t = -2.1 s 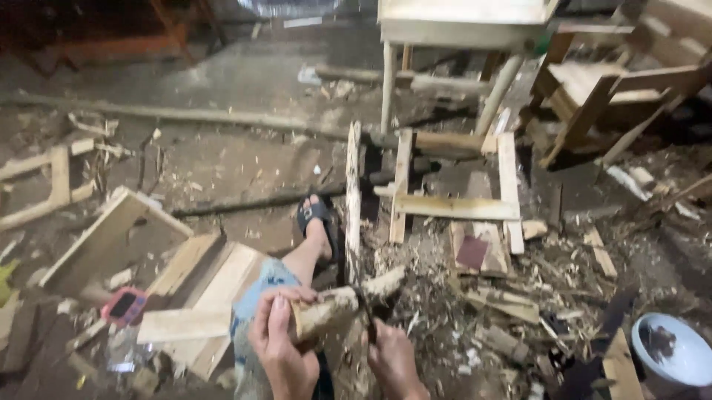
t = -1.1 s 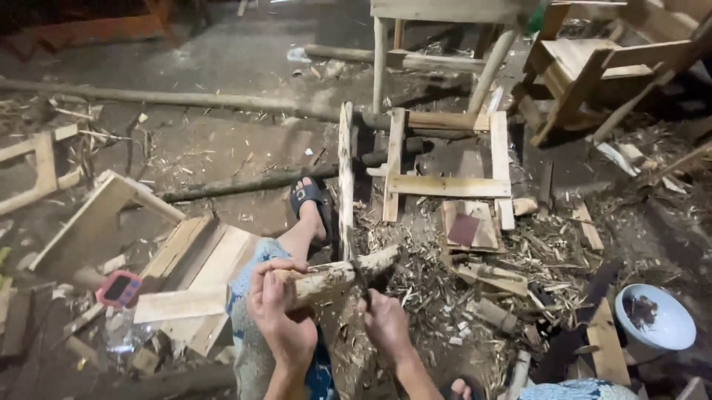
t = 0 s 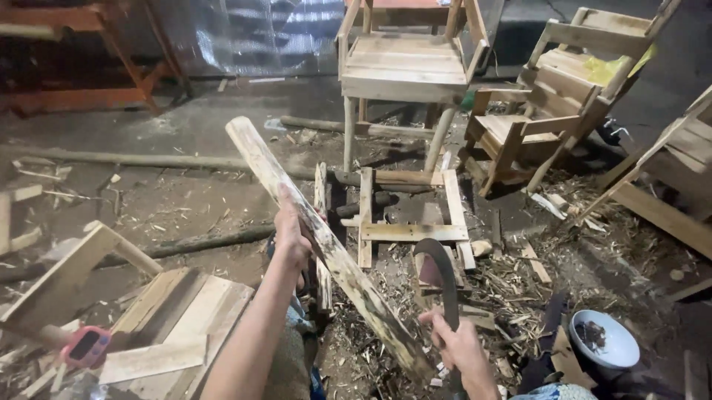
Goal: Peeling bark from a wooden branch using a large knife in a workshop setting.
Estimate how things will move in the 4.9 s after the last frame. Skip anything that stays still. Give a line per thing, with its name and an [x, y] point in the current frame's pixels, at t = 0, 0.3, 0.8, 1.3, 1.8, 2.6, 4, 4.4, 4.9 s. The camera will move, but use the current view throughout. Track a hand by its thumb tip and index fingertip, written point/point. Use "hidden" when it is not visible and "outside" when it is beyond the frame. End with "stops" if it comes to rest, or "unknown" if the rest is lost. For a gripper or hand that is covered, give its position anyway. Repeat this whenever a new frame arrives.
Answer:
partly peeled wooden branch: [328, 247] [312, 230] [323, 230] [338, 222] [324, 254] [346, 303] [348, 292] [339, 302] [327, 298]
large dark curved knife: [448, 294] [444, 289] [438, 289] [411, 292] [419, 287] [370, 282] [418, 273] [429, 271] [417, 285]
left hand: [277, 187]/[302, 198] [251, 192]/[285, 189] [265, 194]/[289, 189] [309, 190]/[315, 184] [313, 199]/[336, 207] [366, 264]/[381, 277] [285, 245]/[356, 269] [346, 298]/[369, 312] [362, 268]/[370, 255]
right hand: [436, 316]/[421, 321] [432, 311]/[421, 311] [432, 314]/[436, 331] [422, 329]/[407, 321] [432, 307]/[406, 317] [382, 317]/[367, 315] [425, 297]/[418, 295] [437, 299]/[423, 296] [427, 310]/[416, 313]

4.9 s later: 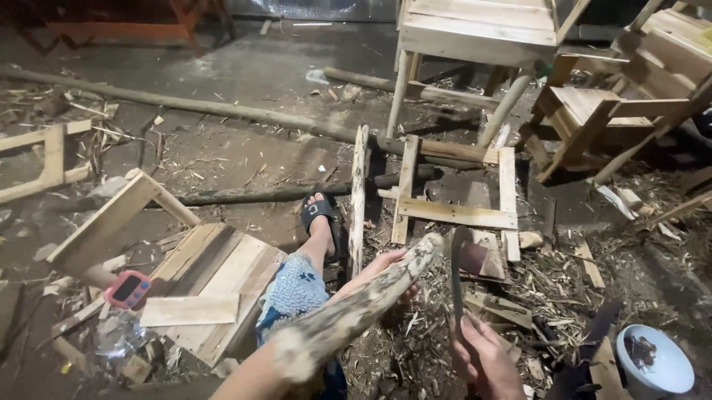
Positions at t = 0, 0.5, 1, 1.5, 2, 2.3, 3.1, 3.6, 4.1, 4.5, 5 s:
partly peeled wooden branch: [362, 303] [360, 304] [369, 296] [371, 294] [374, 292] [374, 292] [374, 295] [375, 300] [371, 300] [374, 293] [375, 292]
large dark curved knife: [456, 289] [450, 295] [364, 352] [348, 319] [343, 323] [359, 309] [351, 309] [365, 312] [369, 309] [373, 306] [337, 331]
left hand: [410, 279]/[415, 257] [301, 290]/[337, 281] [316, 300]/[322, 312] [314, 300]/[321, 315] [313, 297]/[318, 312] [312, 302]/[325, 312] [312, 304]/[321, 316] [309, 305]/[315, 320] [306, 305]/[312, 317] [305, 300]/[315, 309] [308, 292]/[326, 311]
right hand: [466, 319]/[451, 320] [462, 327]/[440, 300] [376, 364]/[359, 356] [374, 381]/[353, 350] [368, 377]/[345, 344] [374, 365]/[364, 329] [378, 373]/[358, 341] [389, 333]/[360, 351] [378, 333]/[372, 341] [383, 339]/[375, 323] [352, 375]/[342, 364]

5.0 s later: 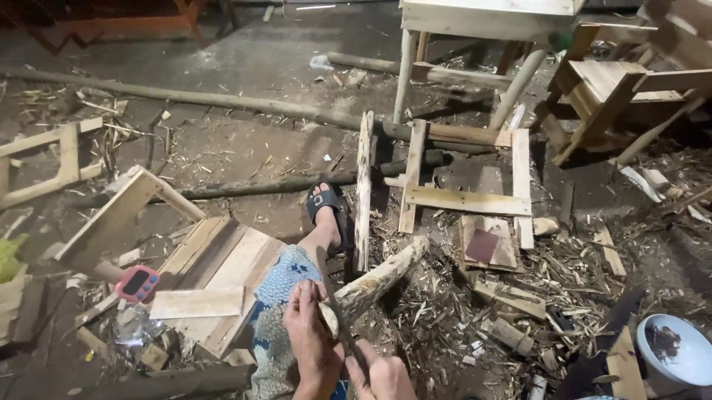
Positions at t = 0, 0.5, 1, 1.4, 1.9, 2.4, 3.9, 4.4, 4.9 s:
partly peeled wooden branch: [376, 282] [377, 280] [377, 276] [372, 283] [369, 279] [381, 285] [441, 298] [433, 303] [428, 314]
large dark curved knife: [339, 320] [340, 311] [343, 313] [358, 300] [357, 295] [394, 291] [462, 269] [455, 268] [450, 277]
left hand: [307, 282]/[326, 301] [312, 284]/[320, 301] [310, 283]/[322, 299] [311, 290]/[320, 302] [303, 288]/[318, 298] [324, 292]/[338, 304] [326, 215]/[321, 211] unknown
right hand: [354, 364]/[344, 353] [364, 364]/[362, 340] [366, 357]/[357, 346] [384, 360]/[364, 334] [377, 354]/[363, 320] [400, 344]/[390, 305] [464, 308]/[440, 281] [458, 308]/[439, 285] [456, 319]/[435, 288]

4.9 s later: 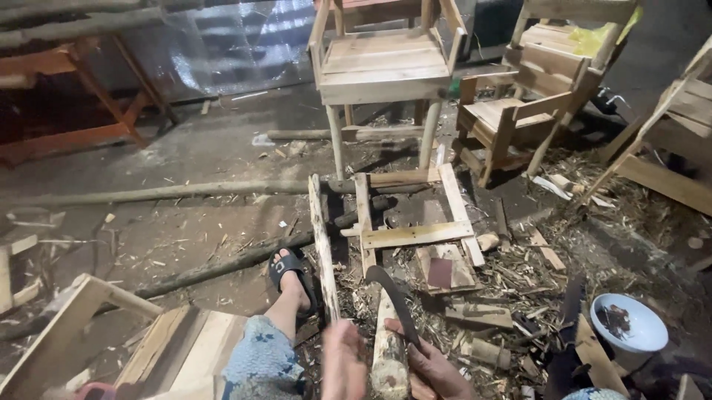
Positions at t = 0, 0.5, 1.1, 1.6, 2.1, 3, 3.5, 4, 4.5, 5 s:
partly peeled wooden branch: [389, 350] [376, 315] [271, 237] [225, 304] [226, 315] [265, 275] [331, 297] [332, 295] [319, 286] [332, 292]
large dark curved knife: [400, 309] [429, 307] [401, 323] [386, 313] [381, 317] [413, 317] [370, 337] [332, 303] [332, 311] [350, 310]
left hand: [346, 322]/[352, 324] [375, 302]/[381, 301] [311, 255]/[298, 245] [268, 302]/[261, 278] [262, 315]/[257, 284] [298, 272]/[275, 249] [264, 272]/[280, 263] [274, 285]/[283, 268] [270, 289]/[282, 272] [261, 284]/[262, 275]
right hand: [413, 347]/[391, 323] [430, 346]/[409, 324] [403, 362]/[394, 372] [395, 356]/[392, 344] [390, 353]/[382, 348] [417, 344]/[410, 345] [378, 352]/[379, 325] [347, 347]/[342, 338] [349, 354]/[345, 340] [358, 344]/[347, 334]

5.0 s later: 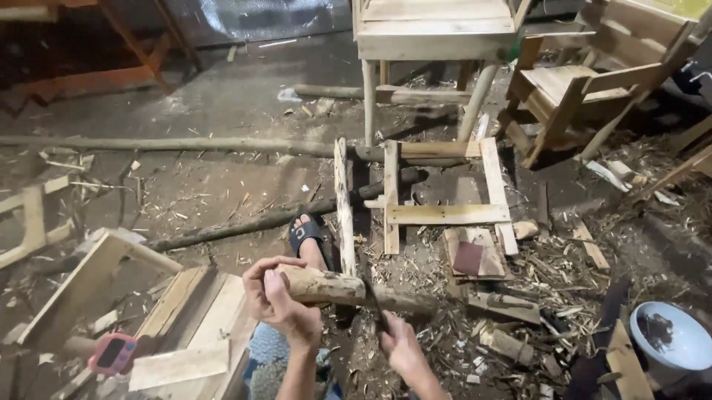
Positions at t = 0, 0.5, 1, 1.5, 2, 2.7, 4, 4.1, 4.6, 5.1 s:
partly peeled wooden branch: [356, 292] [352, 293] [348, 293] [352, 294] [358, 298] [359, 297] [362, 306] [361, 309] [367, 321] [385, 333]
large dark curved knife: [373, 300] [364, 303] [360, 302] [361, 306] [371, 305] [380, 306] [377, 307] [387, 300] [406, 304] [342, 338]
left hand: [276, 276]/[277, 266] [272, 281]/[276, 268] [269, 285]/[276, 272] [270, 288]/[278, 271] [272, 288]/[282, 275] [271, 288]/[286, 271] [283, 290]/[271, 250] [296, 288]/[286, 257] [301, 286]/[305, 289] [307, 328]/[316, 343]
right hand: [379, 338]/[367, 325] [376, 341]/[364, 322] [375, 344]/[366, 327] [380, 345]/[367, 326] [377, 340]/[367, 326] [402, 341]/[387, 315] [387, 339]/[372, 320] [387, 334]/[378, 315] [407, 351]/[402, 347] outside/[353, 376]

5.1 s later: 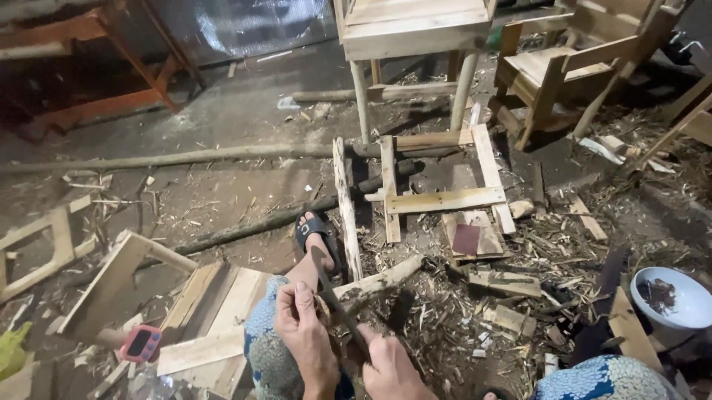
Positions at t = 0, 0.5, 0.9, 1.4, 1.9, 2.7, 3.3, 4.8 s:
large dark curved knife: [337, 302] [337, 306] [343, 297] [361, 305] [337, 310] [343, 309] [354, 301] [361, 299]
right hand: [373, 364]/[349, 334] [372, 363]/[349, 327] [377, 361]/[351, 329] [388, 358]/[365, 318] [368, 369]/[346, 333] [375, 365]/[353, 332] [377, 356]/[356, 321] [377, 333]/[368, 334]

